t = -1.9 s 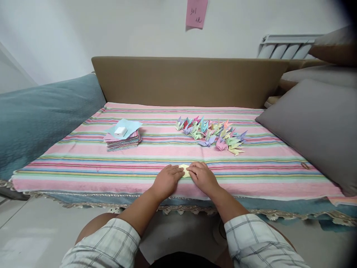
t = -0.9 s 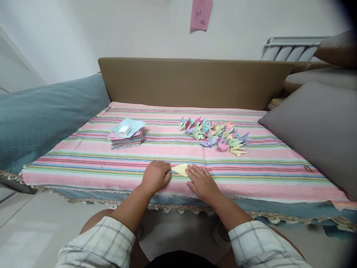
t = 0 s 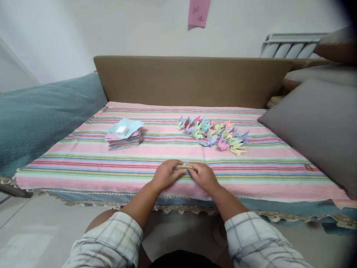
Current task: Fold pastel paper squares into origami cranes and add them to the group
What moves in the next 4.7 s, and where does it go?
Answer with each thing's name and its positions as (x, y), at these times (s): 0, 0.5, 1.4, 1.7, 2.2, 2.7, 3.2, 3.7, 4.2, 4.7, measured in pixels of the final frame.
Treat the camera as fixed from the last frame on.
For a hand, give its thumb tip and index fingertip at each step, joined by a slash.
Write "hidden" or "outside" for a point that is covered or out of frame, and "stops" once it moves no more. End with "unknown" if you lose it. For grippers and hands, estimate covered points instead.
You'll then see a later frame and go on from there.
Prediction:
left hand: (183, 169)/(183, 165) (180, 170)/(184, 164) (184, 181)/(189, 170) (184, 181)/(189, 170) (187, 177)/(188, 169) (187, 170)/(184, 170) (185, 167)/(183, 170) (182, 168)/(183, 165) (182, 167)/(188, 167) (186, 174)/(187, 165)
right hand: (189, 169)/(184, 166) (189, 167)/(188, 168) (194, 161)/(192, 160) (194, 160)/(193, 157) (192, 172)/(190, 170) (192, 168)/(192, 172) (190, 166)/(193, 170) (192, 167)/(191, 164) (196, 167)/(191, 164) (193, 171)/(188, 170)

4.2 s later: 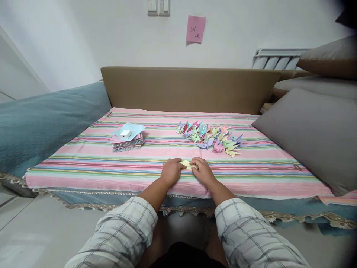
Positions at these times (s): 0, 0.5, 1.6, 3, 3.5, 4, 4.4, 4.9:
right hand: (194, 168)/(190, 164) (191, 171)/(187, 170) (189, 174)/(187, 171) (190, 169)/(191, 172) (192, 169)/(190, 168) (195, 170)/(187, 166) (194, 172)/(185, 168) (188, 168)/(186, 169)

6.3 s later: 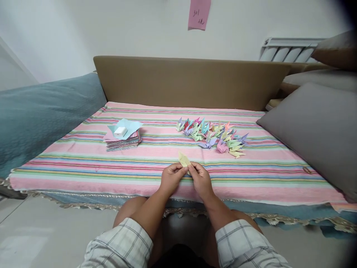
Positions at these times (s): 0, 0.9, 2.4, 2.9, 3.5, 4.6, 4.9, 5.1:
pale yellow origami paper: (185, 163) (184, 166) (188, 170) stops
left hand: (188, 169)/(187, 168) (187, 169)/(185, 172) (185, 170)/(188, 175) (188, 173)/(185, 176) (189, 173)/(185, 175) (188, 173)/(182, 165) (189, 174)/(181, 166) (188, 174)/(181, 171)
right hand: (190, 165)/(186, 164) (189, 169)/(189, 168) (189, 170)/(189, 169) stops

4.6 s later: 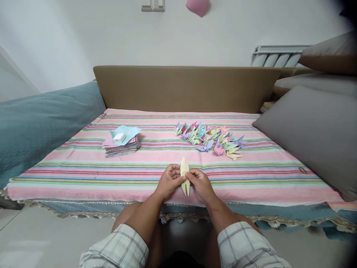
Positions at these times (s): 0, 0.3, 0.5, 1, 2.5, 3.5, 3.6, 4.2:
pale yellow origami paper: (185, 176) (185, 177) (185, 176) (185, 175) (187, 180) (193, 175) (193, 175) (193, 172)
left hand: (186, 177)/(180, 170) (186, 179)/(179, 171) (186, 178)/(179, 176) (186, 177)/(183, 177) (191, 185)/(185, 181) (191, 184)/(186, 182) (190, 182)/(188, 183) (187, 180)/(182, 176)
right hand: (186, 174)/(186, 176) (186, 174)/(187, 177) (187, 174)/(186, 175) (187, 174)/(186, 174) (187, 175)/(185, 175) (197, 165)/(195, 167) stops

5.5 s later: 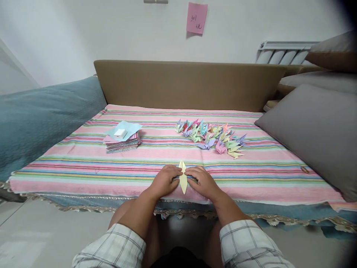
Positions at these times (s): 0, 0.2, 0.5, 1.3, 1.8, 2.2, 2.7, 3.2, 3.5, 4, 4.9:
left hand: (178, 180)/(185, 174) (179, 182)/(185, 175) (180, 184)/(185, 175) (182, 177)/(184, 174) (181, 173)/(181, 174) (181, 172)/(181, 174) (181, 171)/(179, 174) (180, 172)/(182, 168) (181, 173)/(182, 167) (180, 173)/(182, 166) (180, 173)/(181, 162)
right hand: (189, 179)/(183, 174) (188, 178)/(183, 175) (187, 176)/(183, 176) (187, 174)/(184, 175) (186, 173)/(185, 174) (185, 171)/(185, 173) (184, 170)/(185, 172) (185, 170)/(187, 172) (185, 171)/(184, 168) (185, 170)/(183, 168) (186, 171)/(184, 165)

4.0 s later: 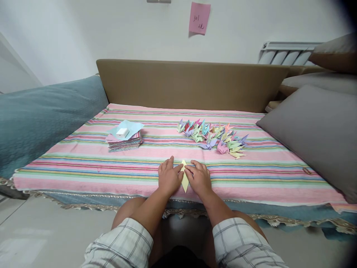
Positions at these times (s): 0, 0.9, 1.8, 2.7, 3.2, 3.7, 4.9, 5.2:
pale yellow origami paper: (185, 176) (185, 175) (185, 171) (184, 168) (184, 171) (186, 174) (187, 166) (186, 165)
left hand: (182, 172)/(183, 165) (182, 172)/(182, 161) (184, 169)/(178, 170) (185, 170)/(185, 169) (183, 169)/(179, 168) (184, 175)/(185, 170) stops
right hand: (186, 170)/(185, 167) (188, 170)/(186, 164) (187, 171)/(188, 166) (189, 173)/(184, 168) (189, 172)/(184, 168) (190, 175)/(186, 170) (190, 172)/(189, 174) (190, 171)/(189, 174)

